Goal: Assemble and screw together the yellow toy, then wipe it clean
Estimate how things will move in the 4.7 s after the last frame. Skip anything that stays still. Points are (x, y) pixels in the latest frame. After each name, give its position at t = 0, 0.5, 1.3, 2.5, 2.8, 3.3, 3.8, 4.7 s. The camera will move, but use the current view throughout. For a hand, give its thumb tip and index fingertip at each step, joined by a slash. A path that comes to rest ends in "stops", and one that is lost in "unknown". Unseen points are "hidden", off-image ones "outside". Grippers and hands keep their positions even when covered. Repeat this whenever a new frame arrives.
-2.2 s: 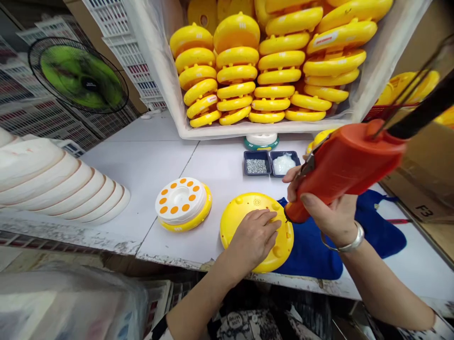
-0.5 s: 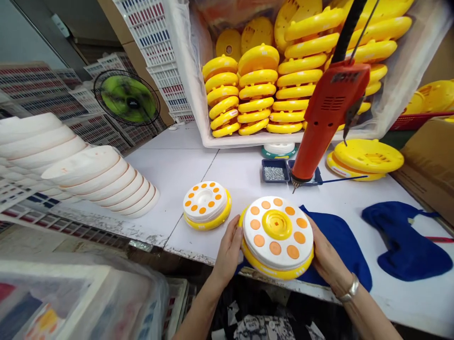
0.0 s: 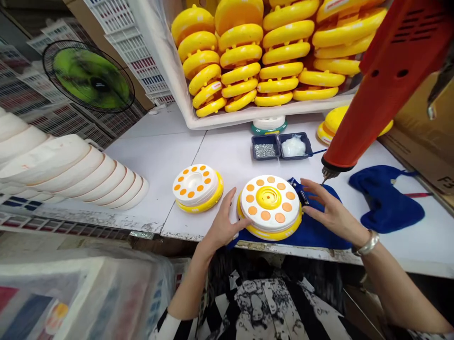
yellow and white round toy with orange dots and yellow hub: (270, 208) (268, 207) (267, 207) (267, 206) (266, 207) (266, 206) (267, 206) (252, 203)
left hand: (249, 217)/(237, 191) (256, 230)/(240, 185) (256, 228)/(239, 185) (254, 227)/(236, 186) (255, 227)/(236, 186) (256, 227)/(236, 186) (242, 199)/(236, 190) (225, 201)/(227, 193)
right hand: (301, 205)/(299, 183) (290, 220)/(291, 180) (290, 219)/(288, 180) (290, 219)/(290, 180) (289, 218)/(290, 179) (289, 218)/(290, 179) (291, 222)/(299, 188) (317, 197)/(308, 207)

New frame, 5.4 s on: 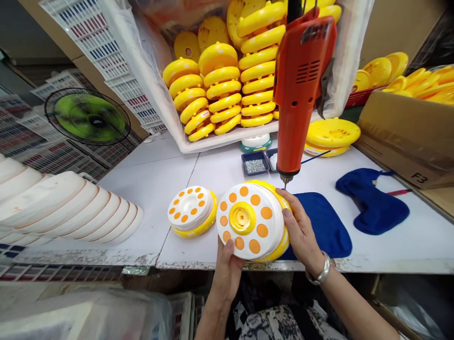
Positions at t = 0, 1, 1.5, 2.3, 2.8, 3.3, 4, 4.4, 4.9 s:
yellow and white round toy with orange dots and yellow hub: (252, 221) (266, 219) (273, 225) (266, 224) (267, 227) (268, 229) stops
small white wiping cloth: hidden hidden hidden (305, 210) (309, 220) (307, 223) (315, 219) (313, 235) (314, 217)
left hand: (229, 236)/(223, 220) (250, 220)/(249, 209) (251, 224)/(249, 215) (243, 228)/(241, 219) (243, 229)/(243, 219) (244, 228)/(245, 218) stops

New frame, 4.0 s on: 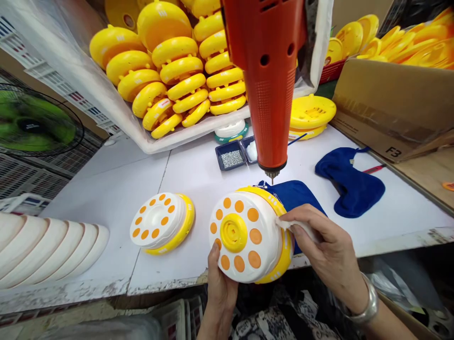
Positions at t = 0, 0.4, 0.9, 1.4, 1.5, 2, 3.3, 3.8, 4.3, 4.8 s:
small white wiping cloth: (292, 227) (291, 246) (292, 222) (291, 226) (289, 221) (295, 235) (292, 215) (306, 226) (298, 224) (300, 234)
left hand: (218, 239)/(221, 225) (218, 239)/(222, 226) (219, 237)/(223, 224) (220, 238)/(223, 225) (220, 238)/(223, 225) (224, 237)/(225, 223) (223, 236)/(225, 224) (222, 235)/(226, 224) (225, 236)/(224, 222) (227, 237)/(224, 222)
right hand: (293, 226)/(285, 224) (283, 230)/(283, 234) (284, 229)/(284, 234) (287, 222)/(287, 221) (283, 222)/(284, 224) (288, 226)/(290, 229) (291, 225)/(291, 231) (312, 225)/(310, 228) (290, 219)/(292, 224) (291, 220)/(295, 226)

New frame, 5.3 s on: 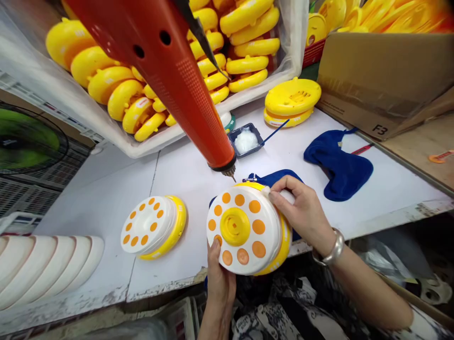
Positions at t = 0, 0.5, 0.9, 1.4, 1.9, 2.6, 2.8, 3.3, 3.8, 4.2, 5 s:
yellow and white round toy with orange dots and yellow hub: (246, 229) (245, 226) (245, 226) (243, 229) (245, 229) (249, 236) (238, 232) (241, 239) (243, 228) (254, 235) (246, 262)
small white wiping cloth: (278, 195) (282, 222) (283, 212) (298, 208) (281, 206) (271, 190) (305, 198) (282, 227) (289, 207) (295, 188) (230, 199)
left hand: (215, 235)/(216, 221) (216, 235)/(217, 221) (216, 236)/(216, 221) (213, 237)/(216, 222) (215, 238)/(217, 223) (217, 239)/(219, 223) (206, 239)/(212, 224) (207, 242)/(216, 231) (215, 251)/(210, 224) (254, 264)/(209, 225) (254, 289)/(209, 232)
right hand: (276, 197)/(279, 200) (285, 211)/(287, 216) (278, 211)/(281, 215) (302, 205)/(304, 212) (278, 213)/(281, 216) (277, 192)/(279, 196) (299, 193)/(301, 199) (273, 232)/(271, 237) (293, 196)/(286, 198) (297, 189)/(295, 189) (228, 196)/(227, 195)

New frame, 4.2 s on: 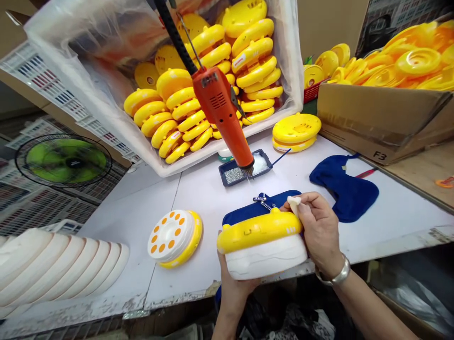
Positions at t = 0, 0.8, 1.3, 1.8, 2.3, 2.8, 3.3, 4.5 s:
yellow and white round toy with orange dots and yellow hub: (262, 244) (255, 261) (238, 257) (238, 262) (238, 267) stops
small white wiping cloth: (295, 204) (242, 210) (281, 234) (268, 244) (266, 253) (271, 243) (268, 245) (267, 254)
left hand: (263, 271)/(225, 236) (262, 289)/(227, 234) (236, 286)/(208, 245) (239, 292)/(211, 250) (241, 294)/(211, 254) (236, 293)/(208, 257) (238, 295)/(210, 259) (242, 296)/(214, 258)
right hand: (296, 204)/(296, 205) (241, 207)/(241, 207) (277, 232)/(278, 233) (261, 247)/(258, 249) (259, 253)/(260, 258) (264, 246)/(267, 250) (260, 250)/(261, 256) (262, 253)/(266, 260)

